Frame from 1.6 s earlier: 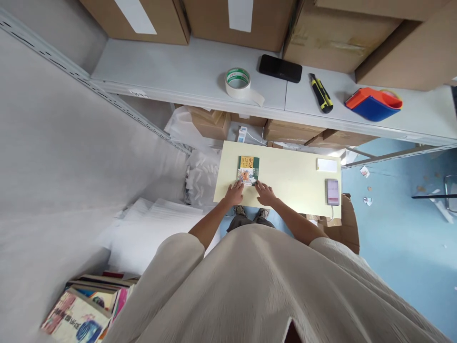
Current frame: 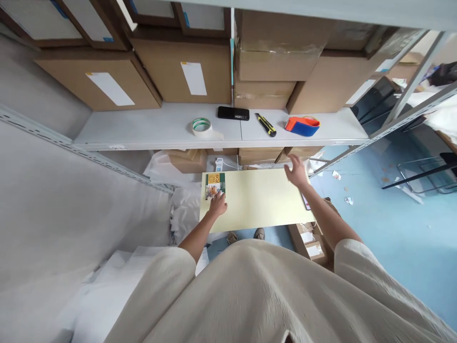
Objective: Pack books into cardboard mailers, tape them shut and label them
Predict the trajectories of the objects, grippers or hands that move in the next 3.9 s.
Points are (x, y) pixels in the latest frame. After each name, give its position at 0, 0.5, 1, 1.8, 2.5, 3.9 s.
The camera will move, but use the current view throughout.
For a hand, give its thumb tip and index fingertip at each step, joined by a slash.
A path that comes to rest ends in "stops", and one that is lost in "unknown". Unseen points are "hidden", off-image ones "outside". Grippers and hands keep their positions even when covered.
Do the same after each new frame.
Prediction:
orange and blue tape dispenser: (303, 126) (300, 125) (311, 135) (291, 196) (295, 195) (296, 197)
left hand: (225, 204)/(225, 195) (245, 206)/(245, 197) (257, 208)/(256, 201) (255, 217)/(254, 211) (253, 218)/(251, 211) (197, 304)/(193, 291)
right hand: (285, 165)/(285, 153) (306, 131)/(304, 122) (311, 151)/(310, 145) (290, 203)/(287, 198) (280, 197)/(277, 194) (216, 261)/(213, 259)

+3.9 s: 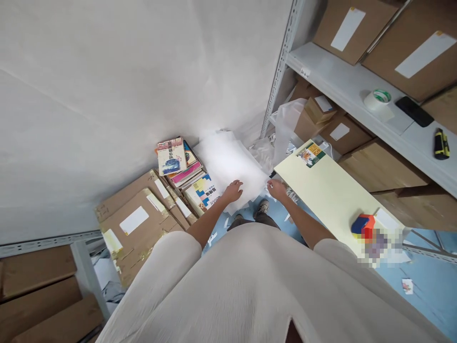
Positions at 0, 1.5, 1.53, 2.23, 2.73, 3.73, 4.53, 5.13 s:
white foam wrapping sheet: (232, 170) (234, 167) (234, 167) (265, 168) (296, 178) (297, 195) (303, 206) (303, 206)
left hand: (242, 191)/(243, 184) (237, 184)/(237, 178) (237, 184)/(237, 178) (253, 184)/(255, 177) (292, 187)/(296, 182) (298, 191)/(302, 190) (296, 159)/(298, 154) (304, 152)/(304, 154)
right hand: (269, 185)/(267, 184) (256, 166)/(255, 167) (256, 166)/(255, 167) (287, 176)/(287, 173) (321, 194)/(321, 190) (325, 201)/(321, 197) (308, 162)/(307, 162) (311, 162)/(311, 163)

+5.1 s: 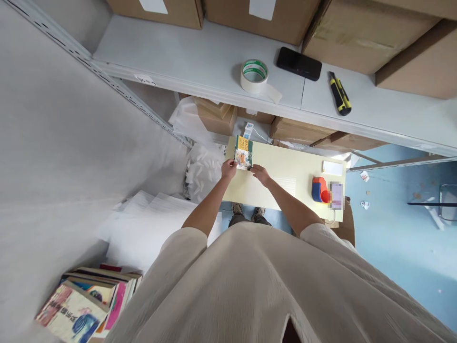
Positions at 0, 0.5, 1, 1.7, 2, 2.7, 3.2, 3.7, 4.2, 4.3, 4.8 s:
small green and yellow book: (243, 153) (270, 177) (271, 190) (272, 191) (272, 191) (271, 190) (272, 189) (271, 189) (273, 189) (274, 189) (270, 186)
white foam wrapping sheet: (273, 189) (273, 189) (273, 189) (273, 189) (278, 192) (276, 189) (272, 187) (271, 186) (272, 187) (272, 187) (266, 182)
left hand: (237, 163)/(237, 164) (260, 185)/(259, 184) (259, 200)/(260, 188) (262, 206)/(262, 187) (263, 205)/(264, 188) (262, 206)/(264, 188) (264, 206)/(265, 188) (271, 202)/(277, 196) (279, 202)/(278, 192) (280, 201)/(278, 192) (274, 195)/(269, 191)
right hand: (249, 169)/(250, 167) (275, 184)/(278, 183) (275, 198)/(278, 197) (281, 199)/(280, 198) (289, 198)/(291, 193) (278, 197)/(280, 192) (276, 197)/(277, 192) (279, 197)/(276, 193) (282, 191)/(281, 195) (284, 189)/(282, 195) (279, 183)/(274, 192)

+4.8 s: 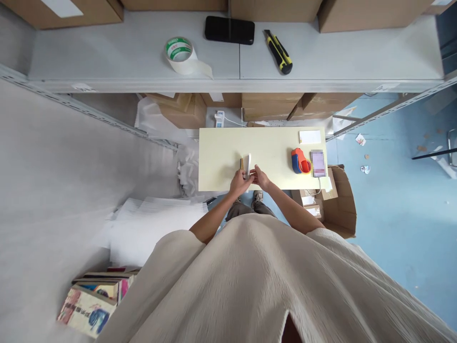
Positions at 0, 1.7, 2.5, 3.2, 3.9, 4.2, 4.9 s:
small green and yellow book: (246, 169) (230, 167) (214, 148) stops
white foam wrapping sheet: (248, 167) (230, 167) (214, 148) stops
left hand: (251, 177)/(247, 174) (225, 177)/(223, 169) (213, 159)/(209, 150) (213, 170)/(213, 162) (223, 208)/(223, 201) (216, 232)/(212, 224) (192, 326)/(185, 321)

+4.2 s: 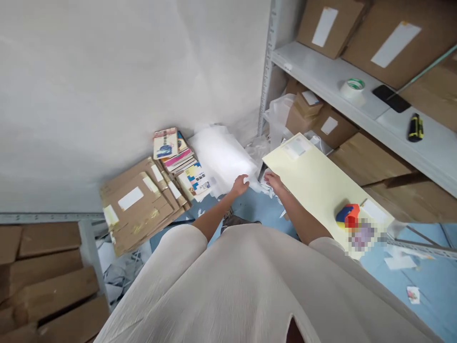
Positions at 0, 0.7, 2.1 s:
left hand: (247, 183)/(248, 177) (172, 212)/(172, 204) (121, 236)/(111, 232)
right hand: (264, 175)/(264, 175) (181, 200)/(183, 198) (157, 203)/(157, 198)

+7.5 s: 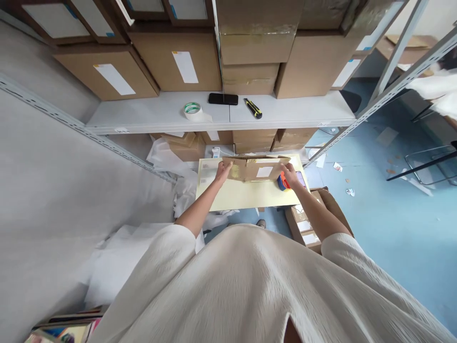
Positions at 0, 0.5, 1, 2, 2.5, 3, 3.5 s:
cardboard mailer box with white label: (257, 169) (251, 170) (249, 172) (249, 172) (247, 170) (247, 168) (251, 170)
right hand: (280, 163)/(281, 164) (272, 167)/(269, 160) (267, 169)/(268, 171) (264, 169)/(263, 161) (264, 167)/(264, 161) (281, 176)/(283, 176) (279, 183)/(281, 185)

